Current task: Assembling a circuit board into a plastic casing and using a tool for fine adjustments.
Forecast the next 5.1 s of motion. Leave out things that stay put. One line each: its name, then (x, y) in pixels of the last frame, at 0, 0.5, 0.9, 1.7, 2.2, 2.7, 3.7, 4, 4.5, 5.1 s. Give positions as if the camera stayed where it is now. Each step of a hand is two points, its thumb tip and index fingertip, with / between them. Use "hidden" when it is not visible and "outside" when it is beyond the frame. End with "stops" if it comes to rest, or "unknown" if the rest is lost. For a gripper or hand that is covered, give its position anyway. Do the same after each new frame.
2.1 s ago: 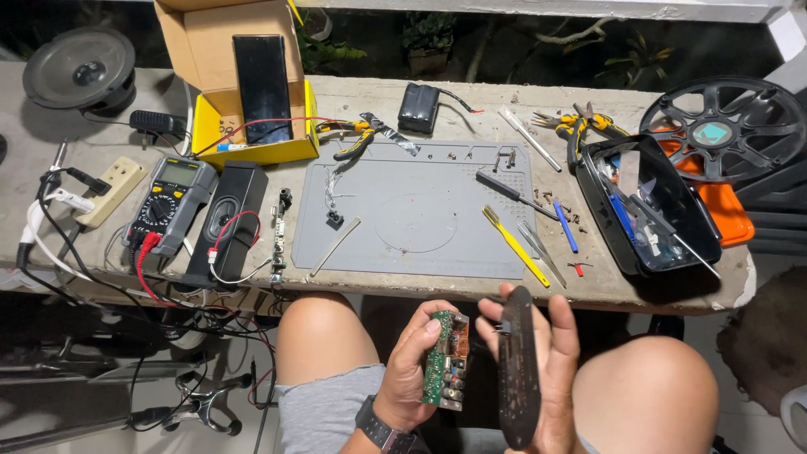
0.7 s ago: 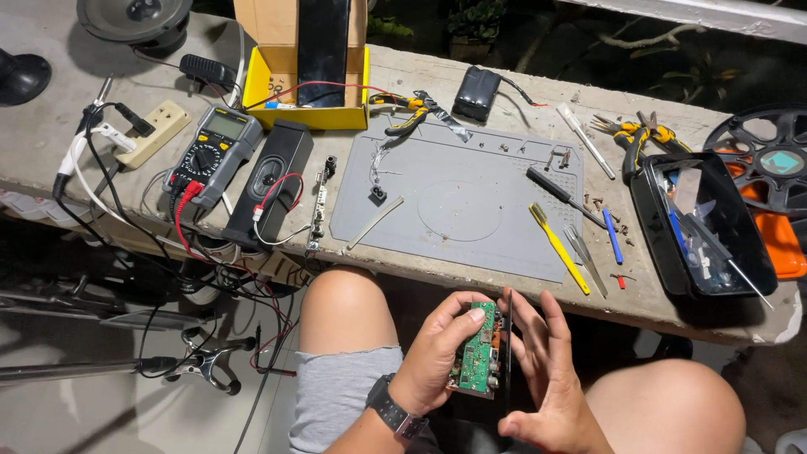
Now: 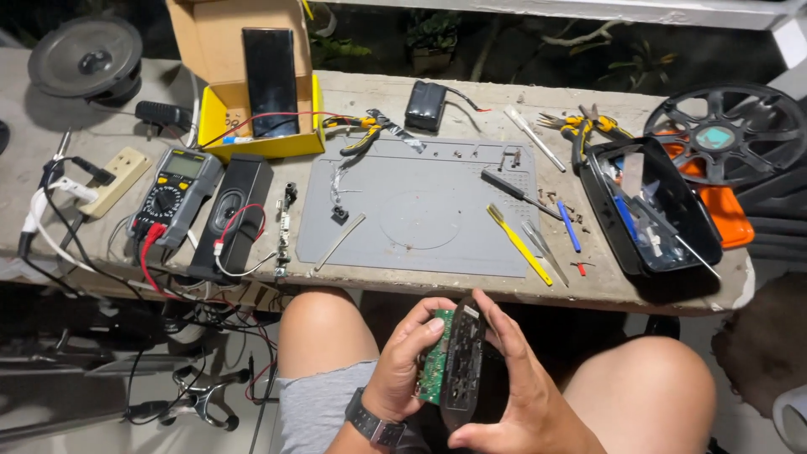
black oval plastic faceplate: (463, 363) (449, 372) (450, 373) (445, 374) (443, 376) (444, 377) (439, 371) stops
left hand: (442, 322)/(455, 313) (431, 324)/(452, 311) (434, 328)/(455, 314) (425, 328)/(449, 314) (432, 336)/(451, 316) (434, 335)/(450, 319) (410, 315)/(459, 319) (408, 314)/(464, 326) (414, 316)/(462, 320) (412, 319)/(459, 320)
right hand: (448, 445)/(491, 307) outside/(490, 325) outside/(489, 323) outside/(483, 326) outside/(475, 323) outside/(459, 318) (425, 453)/(449, 317) (429, 450)/(435, 361) outside/(461, 328) outside/(467, 326)

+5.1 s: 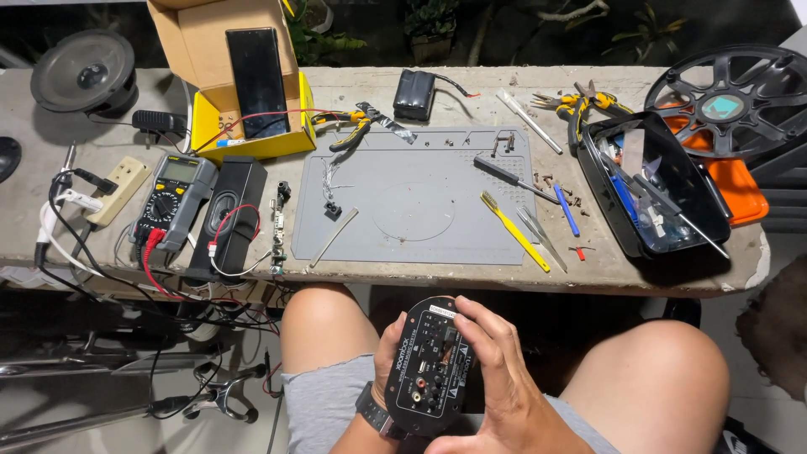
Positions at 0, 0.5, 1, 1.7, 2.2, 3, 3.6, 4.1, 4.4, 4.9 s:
black oval plastic faceplate: (430, 364) (431, 366) (432, 361) (456, 355) (428, 345) (424, 351) (460, 364) (481, 347) (466, 346) (446, 332)
left hand: (408, 311)/(455, 311) (406, 312)/(453, 308) (404, 307)/(451, 303) (419, 304)/(456, 308) (416, 311)/(447, 313) (406, 348)/(440, 348) (436, 322)/(465, 314) (480, 361)/(469, 283) (472, 350)/(465, 282) (448, 330)/(447, 276)
right hand: outside/(455, 317) (421, 435)/(463, 315) (430, 432)/(463, 312) (468, 349)/(455, 327) (417, 413)/(464, 314) (410, 417)/(460, 314) (467, 351)/(453, 323) (486, 338)/(482, 321) (494, 338)/(475, 317) (502, 322)/(489, 295)

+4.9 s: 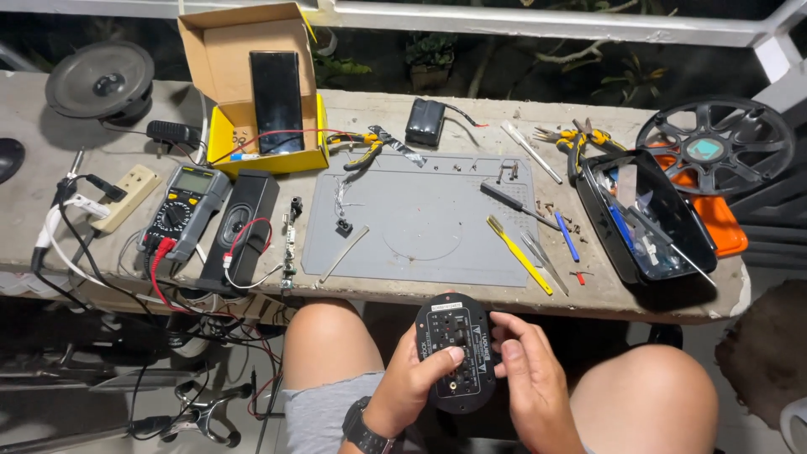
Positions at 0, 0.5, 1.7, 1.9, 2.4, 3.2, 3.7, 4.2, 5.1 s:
black-handled precision screwdriver: (513, 204) (513, 204) (512, 192) (529, 187) (538, 222) (540, 233) (535, 229) (554, 238) (542, 232)
left hand: (459, 350)/(455, 297) (449, 344)/(456, 319) (447, 338)/(455, 313) (447, 338)/(454, 313) (445, 337)/(452, 304) (448, 342)/(452, 301) (424, 314)/(451, 304) (401, 304)/(462, 307) (406, 302)/(462, 304)
right hand: (510, 344)/(495, 317) (506, 313)/(502, 310) (518, 204)/(511, 185) (531, 197)/(521, 181) (504, 253)/(525, 218) (504, 262)/(519, 235) (503, 263)/(521, 235) (513, 259)/(529, 233) (505, 255)/(505, 251)

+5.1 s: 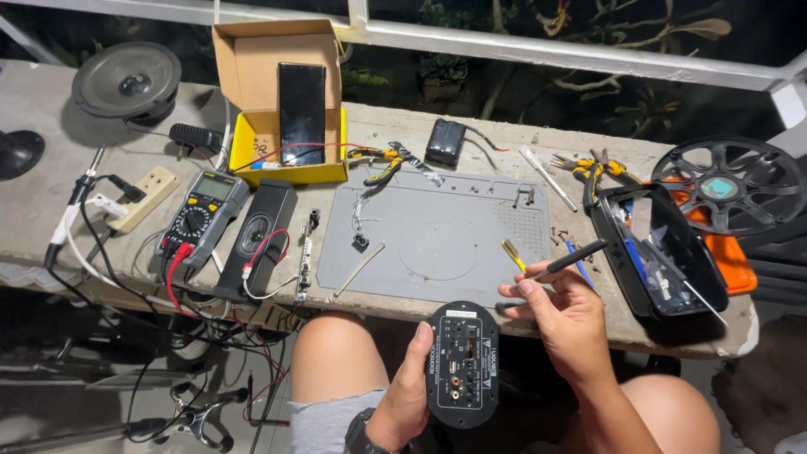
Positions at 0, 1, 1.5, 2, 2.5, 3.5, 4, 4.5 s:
black oval plastic faceplate: (463, 364) (453, 343) (453, 345) (453, 342) (456, 281) (491, 277) (489, 284) (479, 278)
black-handled precision screwdriver: (562, 262) (509, 174) (513, 173) (543, 273) (548, 317) (542, 319) (538, 329) (545, 310)
left hand: (423, 323)/(477, 328) (416, 306)/(472, 314) (429, 316)/(451, 303) (453, 338)/(456, 310) (452, 278)/(483, 287) (494, 289)/(435, 236) (491, 293)/(438, 241) (478, 274)/(478, 269)
right hand: (524, 282)/(523, 277) (499, 178)/(508, 190) (505, 181)/(501, 182) (516, 302)/(517, 289) (519, 329)/(521, 323) (527, 326)/(527, 319) (532, 333)/(534, 327) (529, 321)/(522, 300)

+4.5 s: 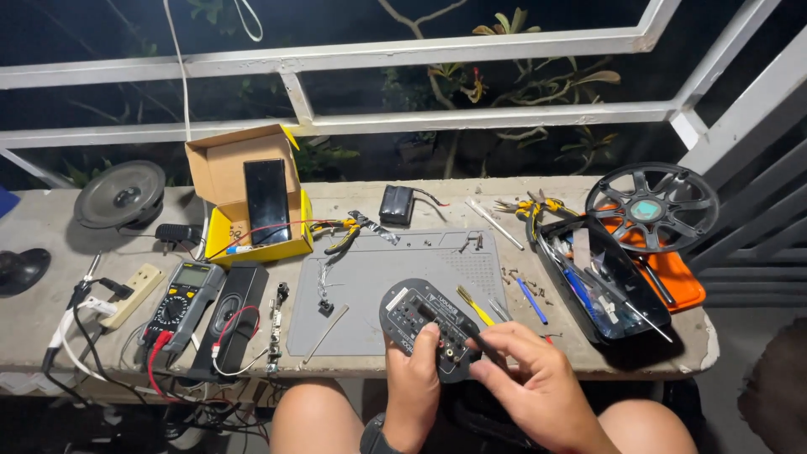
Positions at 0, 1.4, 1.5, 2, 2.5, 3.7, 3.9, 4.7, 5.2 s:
black oval plastic faceplate: (430, 329) (451, 334) (451, 334) (451, 335) (452, 335) stops
black-handled precision screwdriver: (489, 353) (514, 344) (507, 351) (495, 361) (487, 363) (494, 357) (495, 361) (498, 353) (496, 353)
left hand: (427, 327)/(429, 321) (448, 331)/(457, 330) (450, 332)/(453, 345) (449, 334)/(451, 345) (450, 332)/(445, 316) (452, 331)/(445, 310) (452, 333)/(445, 314) (453, 328)/(445, 304) (453, 325)/(450, 310)
right hand: (476, 366)/(467, 346) (499, 363)/(536, 310) (495, 370)/(529, 324) (495, 375)/(502, 344) (498, 373)/(486, 344) (505, 365)/(492, 324) (481, 373)/(494, 334) (490, 361)/(488, 333) (489, 365)/(487, 337)

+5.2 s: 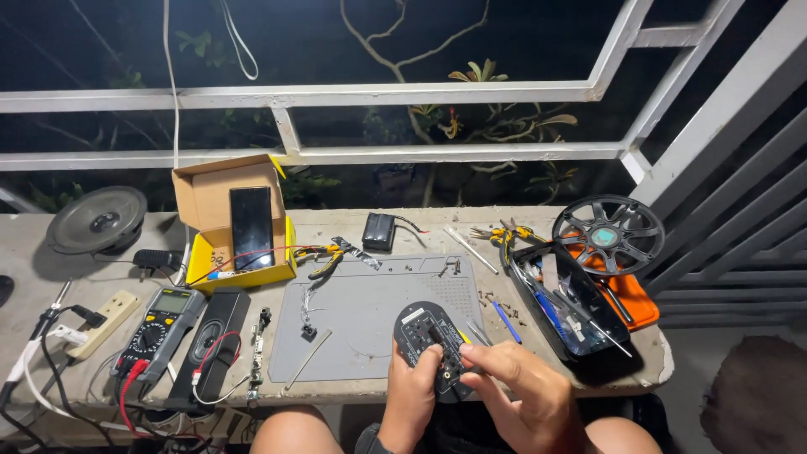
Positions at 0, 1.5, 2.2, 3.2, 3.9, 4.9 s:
black oval plastic faceplate: (434, 351) (409, 404) (414, 424) stops
black-handled precision screwdriver: (474, 368) (432, 272) (428, 335) (443, 383) (433, 394) (449, 347)
left hand: (433, 347)/(430, 332) (405, 409)/(409, 380) (413, 419)/(414, 405) (398, 415)/(422, 381) (400, 410)/(422, 375) (397, 400)/(423, 388)
right hand: (468, 380)/(465, 353) (432, 278)/(434, 281) (429, 342)/(433, 340) (424, 386)/(414, 386) (434, 395)/(424, 385) (440, 358)/(424, 335)

